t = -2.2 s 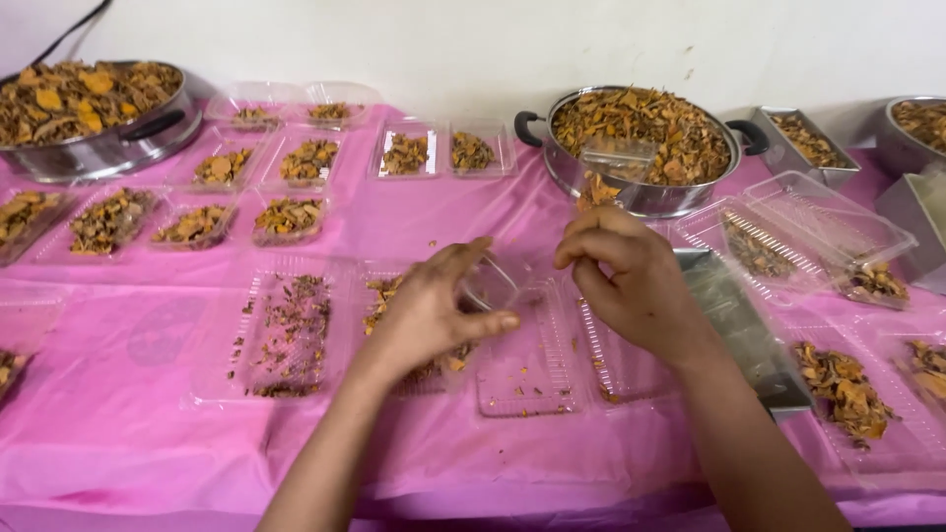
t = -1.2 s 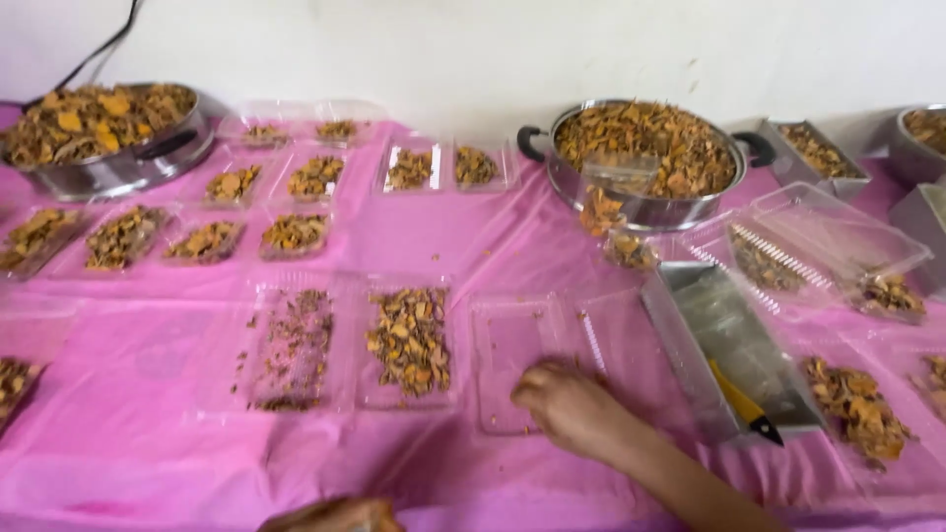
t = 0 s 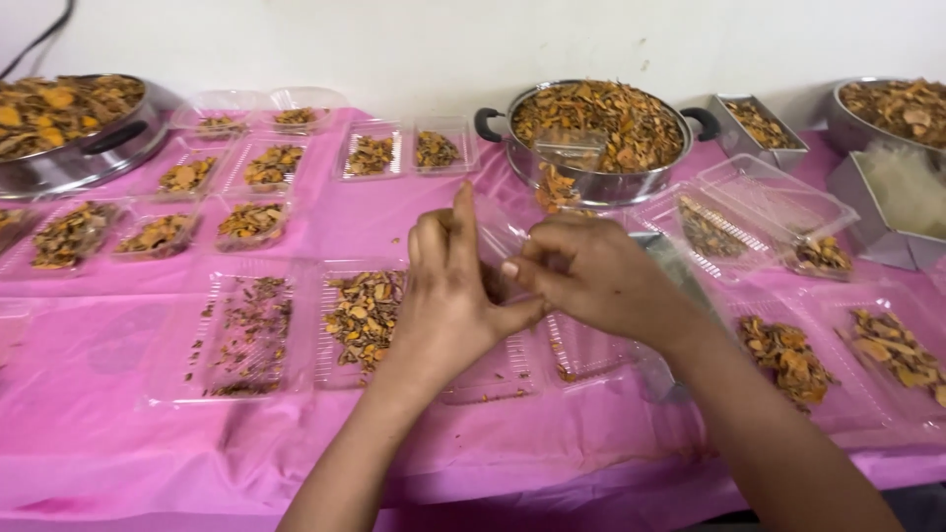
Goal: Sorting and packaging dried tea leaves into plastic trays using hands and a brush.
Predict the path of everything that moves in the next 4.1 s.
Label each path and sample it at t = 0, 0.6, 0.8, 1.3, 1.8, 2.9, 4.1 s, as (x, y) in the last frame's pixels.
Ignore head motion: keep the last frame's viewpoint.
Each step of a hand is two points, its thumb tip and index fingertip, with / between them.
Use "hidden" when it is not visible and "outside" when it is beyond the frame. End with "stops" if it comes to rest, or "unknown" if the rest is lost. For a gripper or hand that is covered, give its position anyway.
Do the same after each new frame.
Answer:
small clear zip bag of dried leaves: (500, 259) (521, 313) (527, 300) (566, 297) (518, 264) (546, 184) (546, 184)
nearly empty clear clamshell tray: (540, 343) (540, 343) (540, 343) (540, 343) (540, 343) (540, 343) (488, 307)
left hand: (545, 306)/(462, 189) (508, 275)/(507, 275) (509, 286)/(510, 276) (543, 290)/(540, 279) (488, 256)/(468, 207) (408, 474)/(406, 441) (465, 429)/(454, 394)
right hand: (516, 272)/(533, 286) (547, 286)/(544, 235) (552, 273)/(551, 271) (578, 268)/(580, 267) (555, 205)/(556, 205) (627, 337)/(670, 338) (545, 314)/(554, 277)

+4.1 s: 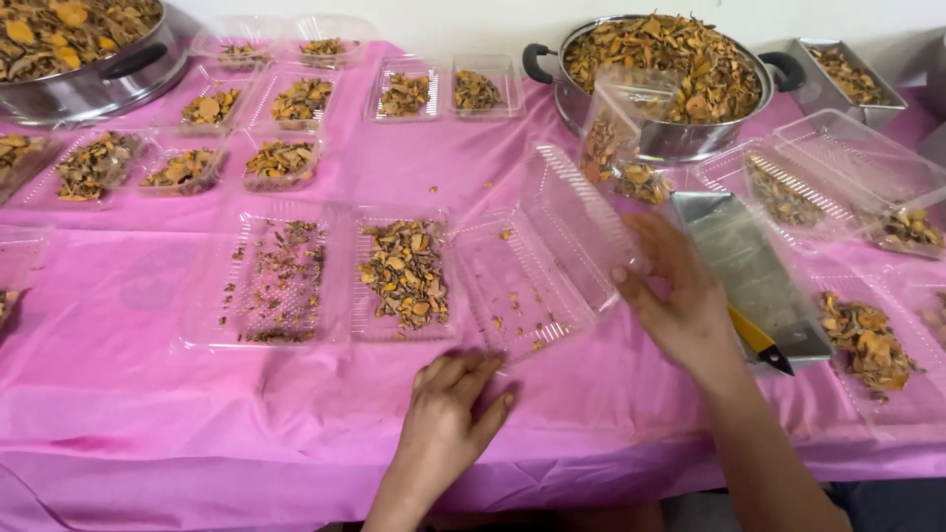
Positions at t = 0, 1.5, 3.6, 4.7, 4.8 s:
nearly empty clear clamshell tray: (544, 266) (469, 154) (437, 91) stops
clear clamshell tray with dried leaves and crumbs: (340, 276) (340, 276) (340, 276) (512, 254) (509, 250)
left hand: (513, 394)/(502, 357) (414, 207)/(407, 167) (190, 337)/(187, 319) (418, 272)/(415, 262) (428, 231)/(426, 224)
right hand: (614, 278)/(624, 236) (581, 355)/(605, 286) (548, 251)/(538, 227) (764, 212)/(764, 168) (813, 210)/(816, 186)

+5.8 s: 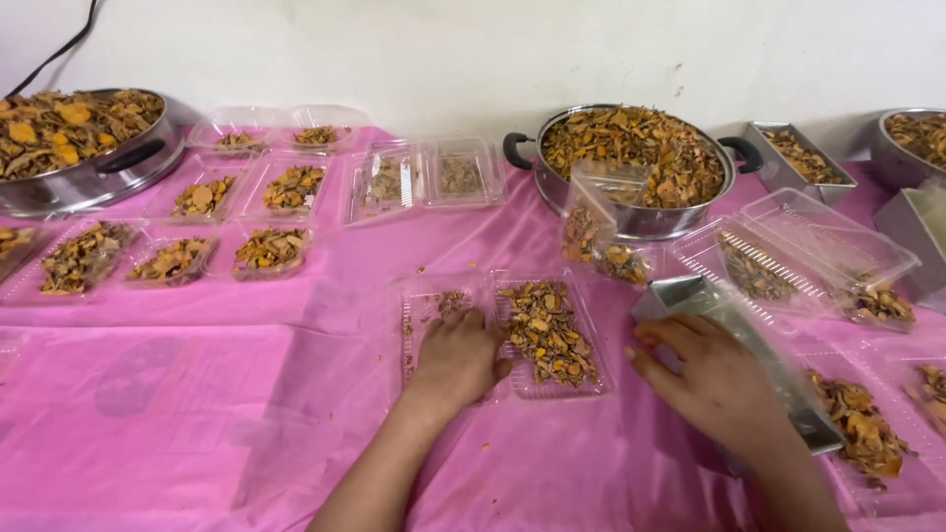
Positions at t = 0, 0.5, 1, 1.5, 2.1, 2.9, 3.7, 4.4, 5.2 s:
nearly empty clear clamshell tray: (423, 177) (423, 177) (423, 177) (423, 177) (423, 177) (426, 175) (422, 180) (381, 241) (373, 311)
clear clamshell tray with dried leaves and crumbs: (495, 335) (493, 339) (479, 333) (492, 328) (508, 350) (530, 355) (531, 353) (548, 354) (552, 360)
left hand: (510, 355)/(498, 326) (395, 320)/(381, 309) (385, 297)/(372, 286) (398, 317)/(383, 300) (418, 329)/(398, 313) (403, 222)/(409, 194) (397, 231)/(422, 210) (363, 298)/(381, 278) (382, 335)/(399, 332)
right hand: (637, 358)/(645, 344) (557, 319)/(564, 306) (571, 323)/(576, 300) (586, 331)/(586, 318) (572, 337)/(567, 303) (582, 330)/(574, 306) (472, 443)/(480, 398) (535, 433)/(536, 431) (538, 436)/(543, 434)

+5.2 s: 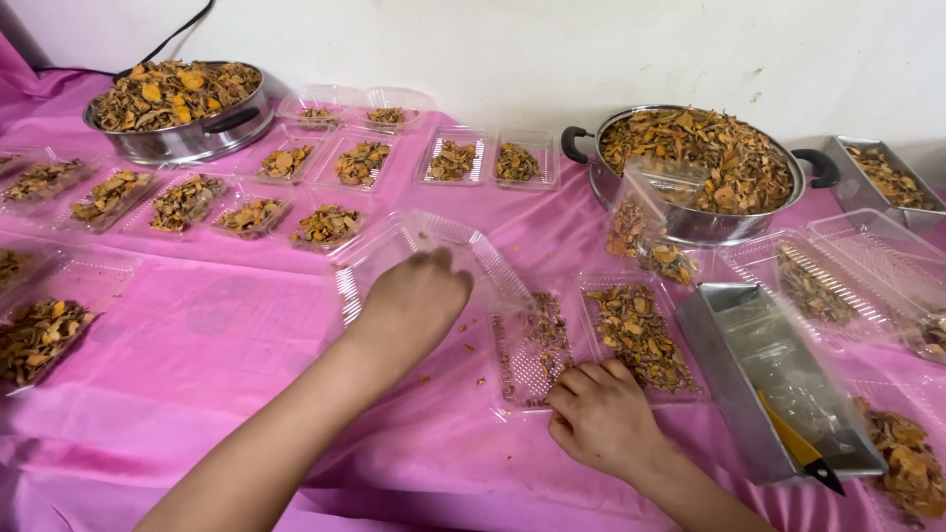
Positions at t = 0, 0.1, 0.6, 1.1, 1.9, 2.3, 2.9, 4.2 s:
nearly empty clear clamshell tray: (421, 273) (400, 295) (365, 322) stops
clear clamshell tray with dried leaves and crumbs: (581, 343) (582, 342) (574, 328) (563, 335) stops
yellow-handled brush with black tip: (792, 439) (792, 439) (792, 439) (803, 432) (818, 423) (867, 297) (693, 259) (688, 309)
left hand: (426, 294)/(442, 294) (396, 340)/(409, 333) (339, 379)/(344, 378) (559, 315)/(569, 292) (566, 322)/(580, 326) (570, 286)/(571, 284) (584, 293)/(585, 287) (587, 290)/(600, 277)
right hand: (557, 410)/(563, 409) (556, 409)/(563, 408) (533, 389)/(537, 391) (712, 386)/(732, 340) (860, 448)/(858, 442) outside (729, 257)/(722, 261) (707, 295)/(689, 303)

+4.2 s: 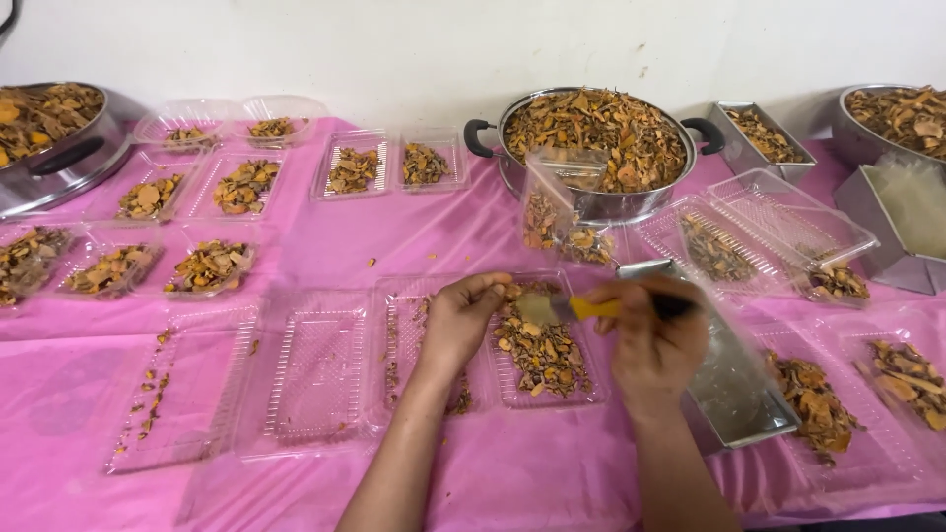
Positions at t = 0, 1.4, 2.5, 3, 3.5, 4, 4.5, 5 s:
yellow-handled brush with black tip: (599, 307) (610, 288) (650, 342) (635, 288) (623, 274) (624, 271) (633, 299) (677, 313)
left hand: (505, 292)/(516, 277) (532, 325)/(533, 324) (524, 287)/(538, 287) (323, 356)/(322, 351) (542, 336)/(541, 335) (553, 348)/(549, 346) (548, 322)/(554, 311) (551, 309)/(556, 298)
right hand: (615, 289)/(601, 298) (634, 257)/(630, 263) (699, 335)/(678, 329) (684, 273)/(673, 270) (663, 266)/(660, 260) (656, 270)/(654, 262) (674, 275)/(673, 271) (714, 306)/(709, 297)

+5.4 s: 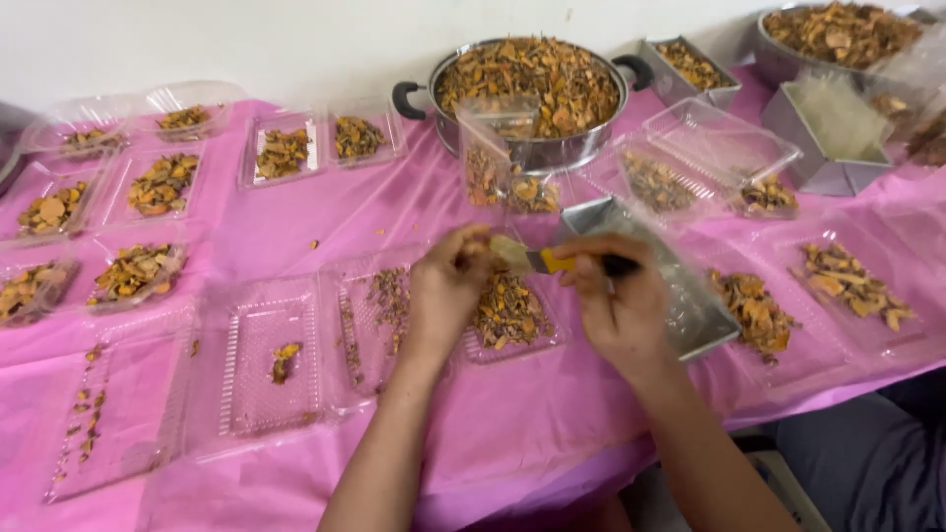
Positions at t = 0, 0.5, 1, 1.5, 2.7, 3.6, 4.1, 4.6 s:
yellow-handled brush with black tip: (559, 260) (586, 274) (599, 284) (600, 307) (573, 300) (592, 290) (574, 305) (588, 295)
left hand: (497, 266)/(496, 241) (485, 264)/(482, 237) (231, 354)/(249, 340) (447, 313)/(448, 310) (291, 326)/(293, 317) (483, 286)/(485, 274) (484, 283)/(485, 269) (253, 355)/(270, 353)
right hand: (590, 259)/(599, 249) (599, 281)/(588, 271) (638, 271)/(644, 259) (639, 299)/(648, 288) (602, 301)/(609, 288) (635, 303)/(639, 288) (585, 310)/(592, 302) (620, 295)/(628, 285)

